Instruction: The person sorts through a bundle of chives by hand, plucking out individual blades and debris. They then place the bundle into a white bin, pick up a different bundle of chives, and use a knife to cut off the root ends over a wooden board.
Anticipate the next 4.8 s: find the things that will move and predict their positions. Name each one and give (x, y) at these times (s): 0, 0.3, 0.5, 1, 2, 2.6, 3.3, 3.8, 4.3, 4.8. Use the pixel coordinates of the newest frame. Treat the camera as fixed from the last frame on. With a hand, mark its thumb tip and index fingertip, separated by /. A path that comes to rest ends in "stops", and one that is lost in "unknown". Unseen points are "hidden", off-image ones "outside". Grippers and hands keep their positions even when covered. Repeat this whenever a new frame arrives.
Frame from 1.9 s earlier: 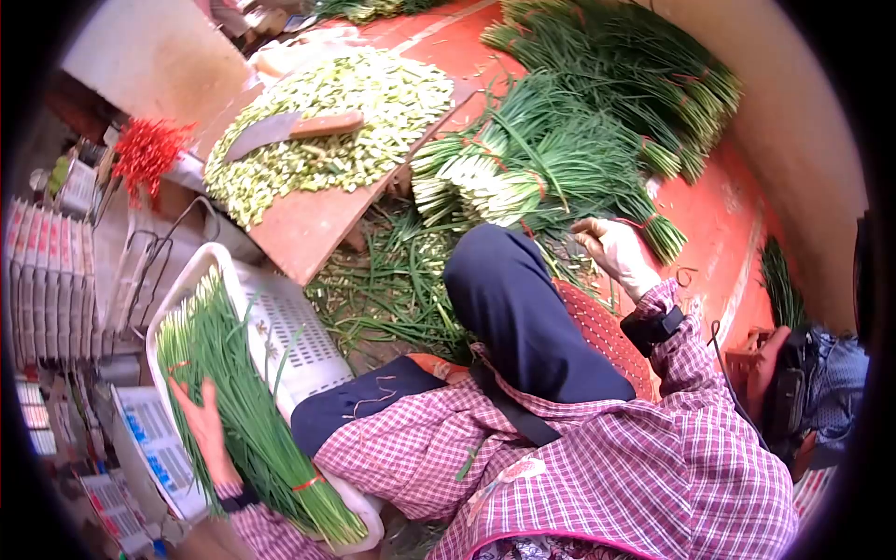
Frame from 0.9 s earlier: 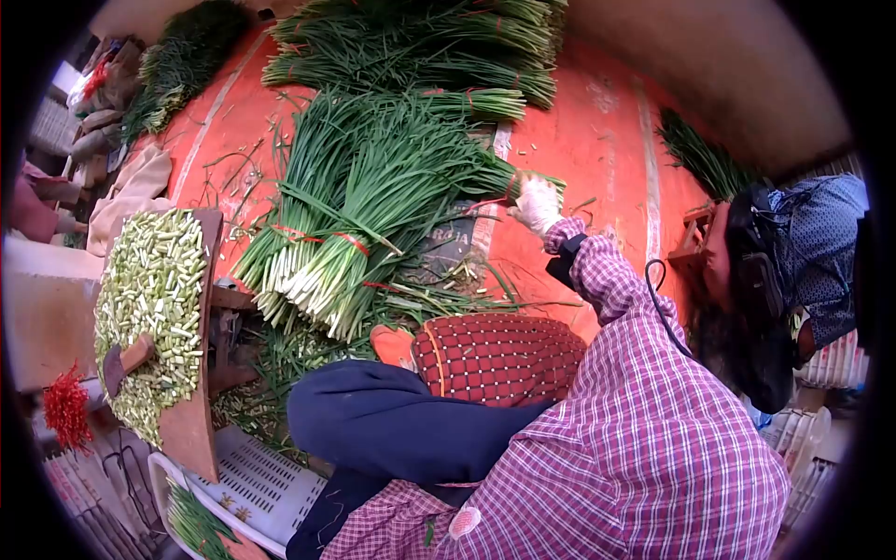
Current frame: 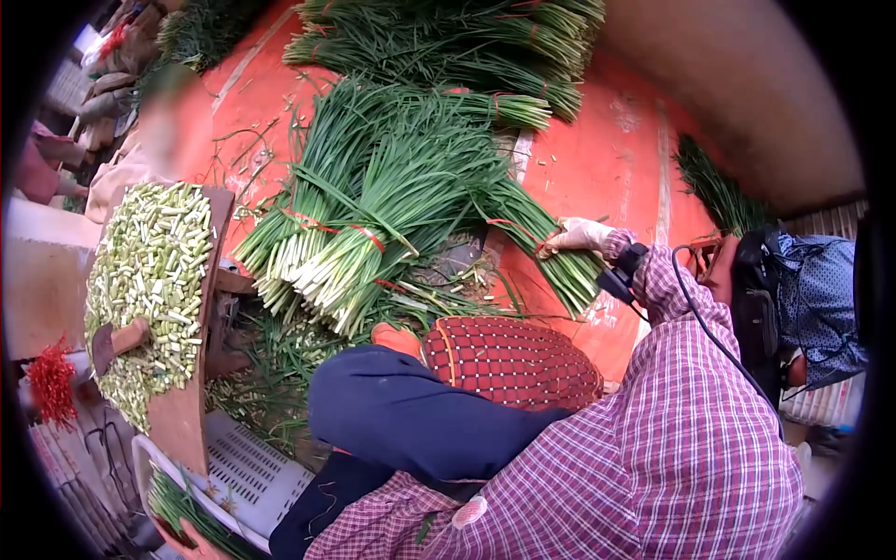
chive bundle tied with red band: (535, 235) (572, 279) (546, 263) outside outside outside stops
left hand: (175, 518)/(161, 513) (191, 528)/(192, 493) outside/(362, 508) outside outside outside stops
right hand: (545, 249)/(547, 233) (619, 309)/(587, 315) (649, 358)/(588, 355) outside (289, 432)/(269, 394) outside outside outside outside outside

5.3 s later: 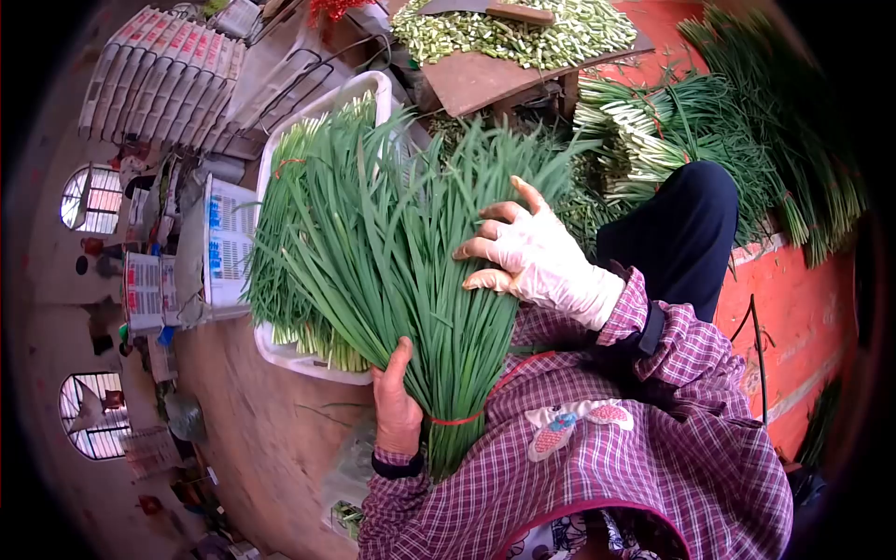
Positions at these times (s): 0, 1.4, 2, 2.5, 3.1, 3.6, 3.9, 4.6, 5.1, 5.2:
chive bundle tied with red band: (431, 301) (461, 289) (465, 288) (465, 288) (468, 288) (470, 285) (471, 284) (467, 294) (473, 296) (474, 298)
left hand: (405, 338)/(398, 315) (453, 332)/(453, 315) (462, 333)/(462, 317) (453, 335)/(455, 316) (430, 328)/(443, 310) (433, 326)/(440, 309) (443, 329)/(451, 308) (441, 326)/(438, 305) (446, 327)/(441, 307) (455, 332)/(447, 309)
right hand: (467, 291)/(465, 250) (429, 202)/(424, 183) (435, 209)/(423, 179) (442, 215)/(428, 179) (455, 193)/(446, 175) (476, 186)/(468, 183) (462, 194)/(458, 197) (516, 257)/(517, 243) (516, 258)/(509, 250) (500, 268)/(495, 253)

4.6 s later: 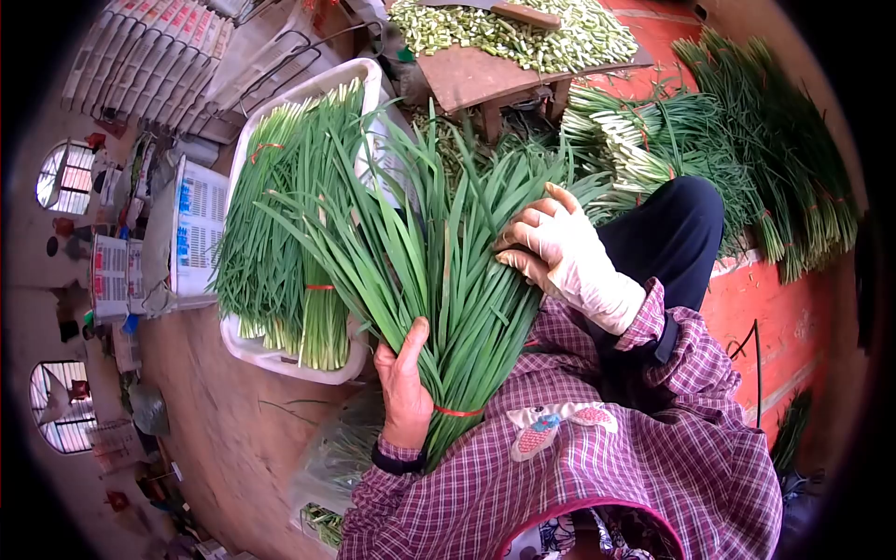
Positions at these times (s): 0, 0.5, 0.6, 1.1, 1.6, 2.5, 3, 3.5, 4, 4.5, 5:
chive bundle tied with red band: (448, 291) (454, 293) (455, 295) (456, 289) (465, 281) (474, 296) stops
left hand: (420, 323)/(417, 301) (425, 324)/(420, 303) (434, 330)/(426, 306) (427, 317)/(421, 295) (442, 318)/(446, 305) (428, 318)/(441, 300) (419, 320)/(438, 306) (429, 323)/(435, 305) stops
right hand: (501, 255)/(503, 241) (507, 255)/(500, 247) (491, 264)/(485, 249) (447, 333)/(457, 316) (462, 332)/(457, 340) (497, 209)/(469, 206) (455, 180)/(438, 176) (443, 200)/(431, 191) (434, 209)/(429, 209) (412, 220)/(417, 214) (508, 74)/(481, 89)

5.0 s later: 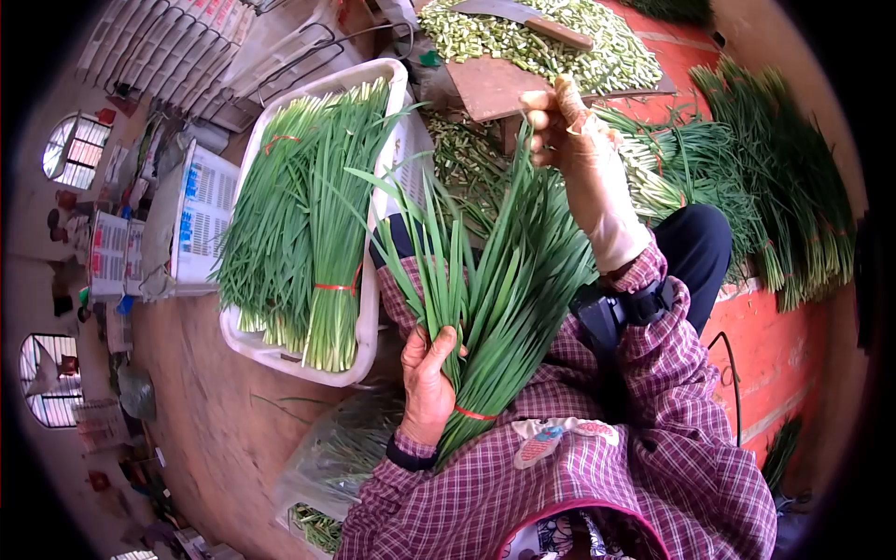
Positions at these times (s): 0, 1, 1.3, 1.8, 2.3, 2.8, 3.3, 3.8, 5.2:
chive bundle tied with red band: (493, 308) (495, 311) (502, 299) (498, 310) (499, 310) (525, 300) (490, 302) (487, 303) (484, 297)
left hand: (445, 327)/(446, 311) (448, 324)/(448, 308) (441, 319)/(443, 305) (447, 323)/(448, 307) (450, 323)/(448, 308) (514, 339)/(491, 301) (479, 342)/(477, 320) (481, 345)/(480, 325) (466, 341)/(459, 316)
right hand: (546, 93)/(517, 104) (505, 81)/(493, 77) (598, 110)/(590, 102) (501, 207)/(492, 193) (447, 212)/(453, 207) (615, 207)/(606, 187) (525, 202)/(528, 191) (486, 187)/(489, 176) (535, 36)/(530, 16)

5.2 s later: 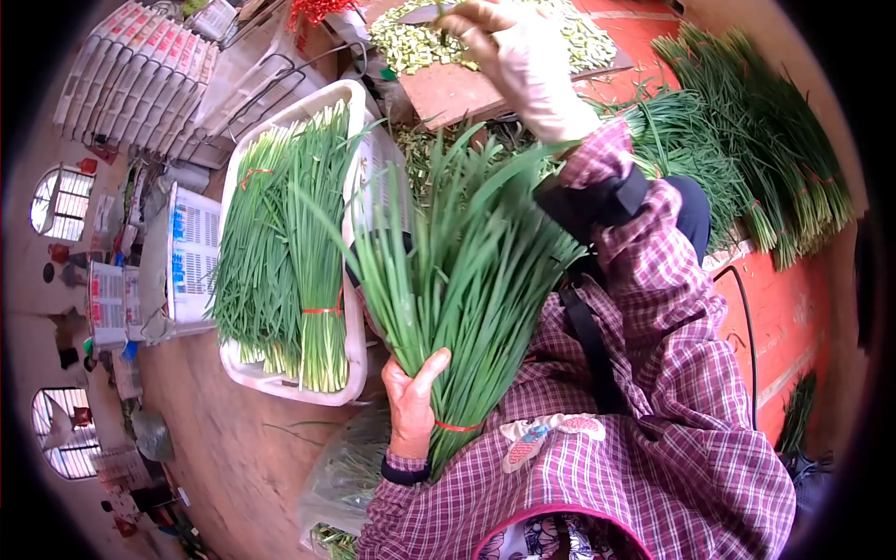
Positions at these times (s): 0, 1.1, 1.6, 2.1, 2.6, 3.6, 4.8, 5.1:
chive bundle tied with red band: (454, 305) (413, 316) (384, 311) (386, 320) (378, 323) (386, 323) (407, 311) (405, 309)
left hand: (442, 350)/(432, 327) (393, 363)/(377, 337) (366, 365)/(350, 340) (358, 362)/(352, 338) (359, 376)/(347, 348) (384, 374)/(361, 346) (396, 379)/(368, 342) (394, 377)/(368, 342)
right hand: (454, 39)/(445, 21) (396, 153)/(410, 152) (367, 343)/(337, 312) (430, 345)/(420, 298) (427, 327)/(419, 296) (368, 272)/(373, 268) (441, 177)/(446, 172) (434, 210)/(438, 191)

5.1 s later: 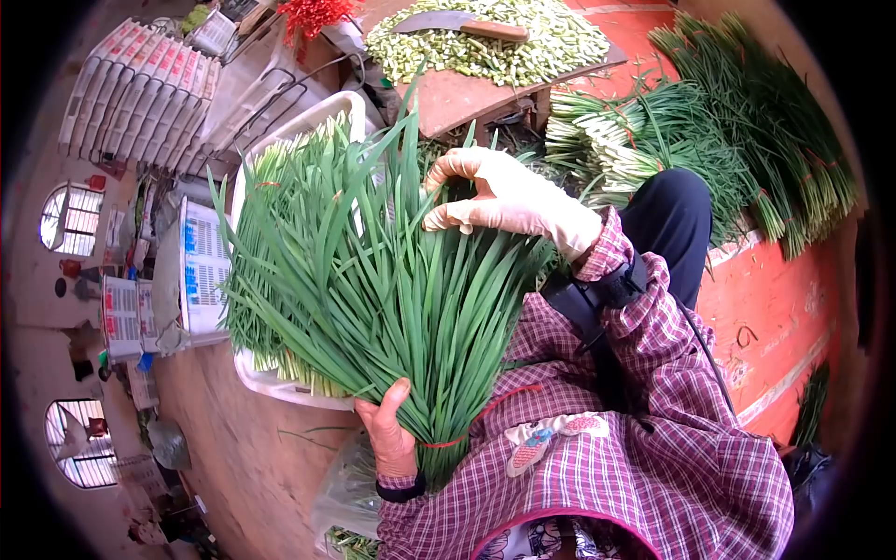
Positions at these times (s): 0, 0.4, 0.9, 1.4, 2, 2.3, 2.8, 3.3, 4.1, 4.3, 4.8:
chive bundle tied with red band: (409, 315) (408, 316) (417, 308) (421, 307) (417, 302) (436, 302) (434, 304) (438, 308) (443, 321) (441, 326) (421, 314)
left hand: (400, 382)/(374, 349) (397, 381)/(371, 347) (413, 379)/(384, 349) (427, 381)/(397, 348) (422, 373)/(394, 343) (426, 377)/(396, 345) (425, 377)/(395, 344) (432, 374)/(404, 344) (445, 372)/(432, 349) (448, 372)/(436, 351) (401, 372)/(382, 343)
right hand: (429, 218)/(434, 198) (423, 231)/(424, 210) (509, 74)/(487, 76) (379, 151)/(375, 121) (383, 149)/(391, 141) outside (457, 172)/(449, 153) (454, 146)/(443, 115) (357, 172)/(360, 155) (353, 221)/(367, 204) (439, 25)/outside

